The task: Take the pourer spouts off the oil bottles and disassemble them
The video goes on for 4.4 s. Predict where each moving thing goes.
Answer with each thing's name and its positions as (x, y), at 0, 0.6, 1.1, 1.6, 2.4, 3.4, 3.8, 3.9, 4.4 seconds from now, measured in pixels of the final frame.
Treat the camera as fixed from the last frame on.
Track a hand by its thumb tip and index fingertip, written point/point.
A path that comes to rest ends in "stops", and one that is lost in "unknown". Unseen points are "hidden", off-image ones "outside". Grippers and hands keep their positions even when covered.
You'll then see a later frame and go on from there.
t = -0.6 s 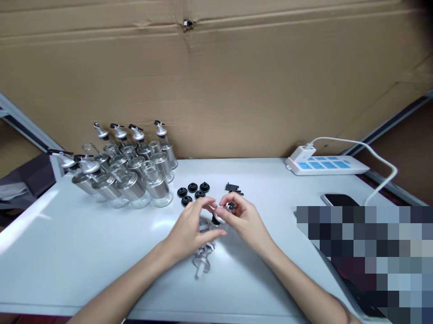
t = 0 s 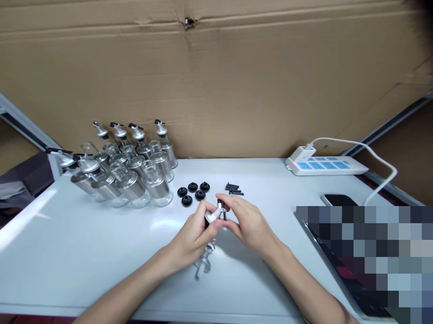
silver pourer spout: (213, 216) (218, 229) (212, 234) (213, 237) (212, 232) (213, 223) (215, 215) (214, 212) (216, 209)
black flip lever: (222, 209) (242, 201) (239, 195) (236, 192) stops
small black spout tip: hidden (226, 216) (218, 222) (220, 225) (219, 220) (220, 213) hidden hidden hidden
left hand: (221, 218)/(216, 219) (223, 237)/(218, 232) (213, 237)/(214, 232) (213, 239)/(217, 234) (215, 233)/(216, 229) (217, 230)/(215, 219) (219, 236)/(213, 212) (217, 231)/(213, 209) (215, 227)/(227, 214)
right hand: (220, 222)/(214, 199) (250, 191)/(235, 204) (245, 194)/(242, 197) (256, 202)/(240, 202) (245, 194)/(234, 196) (222, 211)/(219, 215) (220, 204)/(224, 211) (220, 202)/(225, 210) (226, 198)/(228, 208)

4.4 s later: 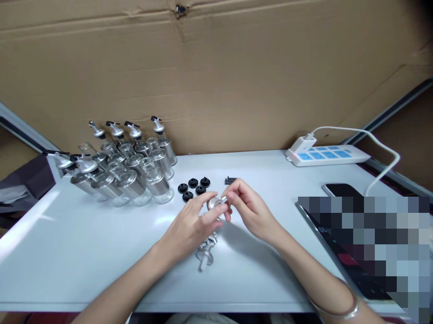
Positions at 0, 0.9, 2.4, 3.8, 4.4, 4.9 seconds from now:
silver pourer spout: (216, 203) (205, 202) (205, 200) (206, 222) (207, 218) (209, 218)
small black spout tip: hidden (246, 182) (246, 203) stops
left hand: (216, 221)/(227, 207) (206, 214)/(214, 207) (204, 213)/(212, 207) (198, 214)/(193, 225) (196, 206)/(188, 225) (199, 215)/(196, 219)
right hand: (226, 192)/(228, 202) (245, 184)/(242, 182) (250, 207)/(245, 205) (206, 221)/(208, 231) (217, 220)/(209, 215) (213, 219)/(209, 221)

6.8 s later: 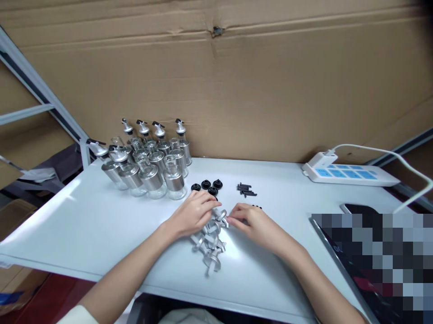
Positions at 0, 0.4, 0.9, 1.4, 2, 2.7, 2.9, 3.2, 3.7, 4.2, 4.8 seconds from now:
silver pourer spout: (222, 218) (229, 232) (228, 231) (228, 231) (228, 231) (228, 231) (228, 231) (228, 231) (228, 231) (228, 231) hidden
silver pourer spout: (119, 155) (119, 155) (119, 155) (125, 152) (124, 151) (106, 152) (191, 188) (224, 215) (227, 234) (244, 274) (215, 224)
black flip lever: (114, 148) (114, 148) (114, 148) (119, 145) (118, 143) (94, 145) (191, 175) (226, 206) (234, 220) (253, 235) (253, 196)
small black spout tip: hidden hidden hidden hidden hidden hidden hidden hidden hidden (252, 255) (214, 209)
black ribbed stopper: hidden hidden hidden hidden hidden hidden hidden hidden (220, 244) (230, 278) (209, 234)
left hand: (210, 209)/(221, 207) (214, 213)/(222, 212) (150, 173)/(147, 165) (131, 152)/(124, 149) (130, 149)/(123, 147) (117, 158)/(119, 151) (189, 194)/(194, 189) (223, 217)/(224, 227) (240, 256)/(220, 241) (251, 298)/(234, 272) (226, 234)/(212, 229)
right hand: (228, 219)/(227, 227) (236, 237)/(236, 247) (236, 243)/(245, 249) (233, 219)/(233, 229) (232, 217)/(230, 226) (231, 213)/(228, 221) (235, 208)/(231, 212) (232, 217)/(228, 200) (232, 236)/(225, 213) (267, 232)/(259, 245) (260, 195)/(257, 199)

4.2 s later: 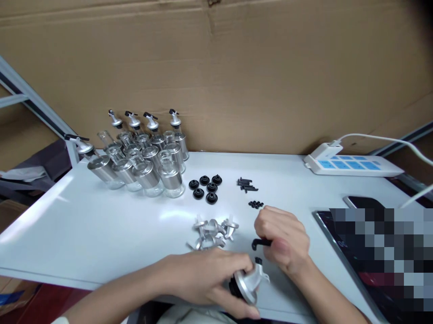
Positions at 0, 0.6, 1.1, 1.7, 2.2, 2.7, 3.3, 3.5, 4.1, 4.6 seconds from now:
silver pourer spout: (250, 282) (217, 226) (219, 233) (226, 221) (226, 230) (226, 233) (228, 237) (229, 236) (225, 232) (225, 231)
black flip lever: (261, 243) (255, 191) (256, 193) (251, 190) stops
small black spout tip: (258, 261) (215, 208) (219, 216) (231, 208) (236, 219) (237, 221) (238, 223) (245, 214) (261, 187) (262, 198)
black ribbed stopper: (235, 287) (209, 237) (212, 233) (216, 226) (216, 232) (215, 238) (217, 243) hidden hidden hidden
left hand: (259, 311)/(238, 279) (229, 236)/(213, 231) (232, 243)/(220, 235) (230, 237)/(226, 219) (221, 236)/(227, 230) (236, 250)/(223, 229) (239, 258)/(225, 235) (239, 259)/(226, 235) (234, 241)/(226, 226) (233, 240)/(224, 225)
right hand: (277, 239)/(266, 250) (262, 190)/(259, 194) (267, 195)/(255, 194) (257, 191)/(248, 189) (236, 218)/(231, 219) (234, 217)/(229, 225) (235, 220)/(245, 235) (234, 219)/(251, 235) (261, 192)/(259, 188) (269, 194)/(267, 197)

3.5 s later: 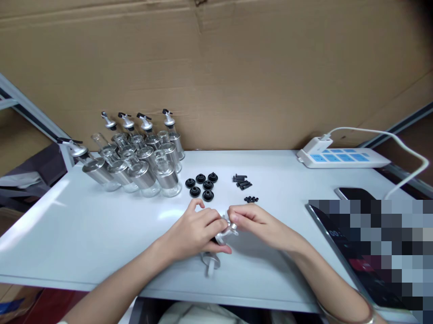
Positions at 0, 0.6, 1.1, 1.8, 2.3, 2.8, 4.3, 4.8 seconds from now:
silver pourer spout: (224, 231) (220, 228) (219, 226) (220, 226) (220, 222) (220, 223) (225, 223) (227, 220)
small black spout tip: (238, 209) (254, 183) (256, 193) (258, 204) (259, 202) (257, 199) stops
black ribbed stopper: hidden hidden hidden (209, 231) (209, 223) (210, 226) (216, 222) (219, 221)
left hand: (234, 253)/(221, 230) (228, 236)/(220, 222) (227, 234)/(219, 221) (227, 234)/(218, 225) (227, 232)/(219, 216) (225, 231)/(221, 217) (225, 232)/(219, 218) (222, 226)/(221, 218)
right hand: (228, 215)/(245, 229) (253, 188)/(251, 183) (263, 189)/(260, 192) (267, 207)/(265, 205) (265, 203)/(265, 207) (261, 199)/(263, 204) (225, 224)/(228, 223) (227, 222)/(229, 223)

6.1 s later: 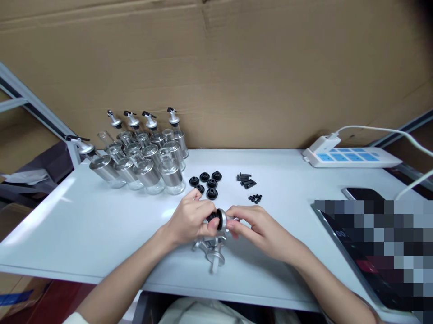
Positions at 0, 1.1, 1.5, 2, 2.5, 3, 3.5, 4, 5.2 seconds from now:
silver pourer spout: (224, 220) (226, 215) (232, 208) (256, 184) (238, 196) (236, 215) hidden hidden hidden
black ribbed stopper: (215, 218) (220, 214) (220, 206) (225, 184) stops
pile of silver spouts: (212, 248) (212, 248) (212, 248) (212, 248) (212, 248) (218, 238) (222, 237) (225, 235) (218, 236)
left hand: (218, 215)/(209, 224) (218, 206)/(211, 219) (217, 209)/(219, 204) (218, 183)/(225, 183) (219, 192)/(230, 182) (220, 281)/(232, 210) (222, 250)/(230, 216) (226, 267)/(235, 222) (93, 145)/(88, 145)
right hand: (224, 221)/(226, 232) (233, 218)/(228, 216) (235, 201)/(241, 222) (261, 180)/(257, 195) (244, 198)/(238, 202) (243, 214)/(233, 205) (247, 235)/(229, 224) (248, 237)/(233, 219) (254, 235)/(251, 216)

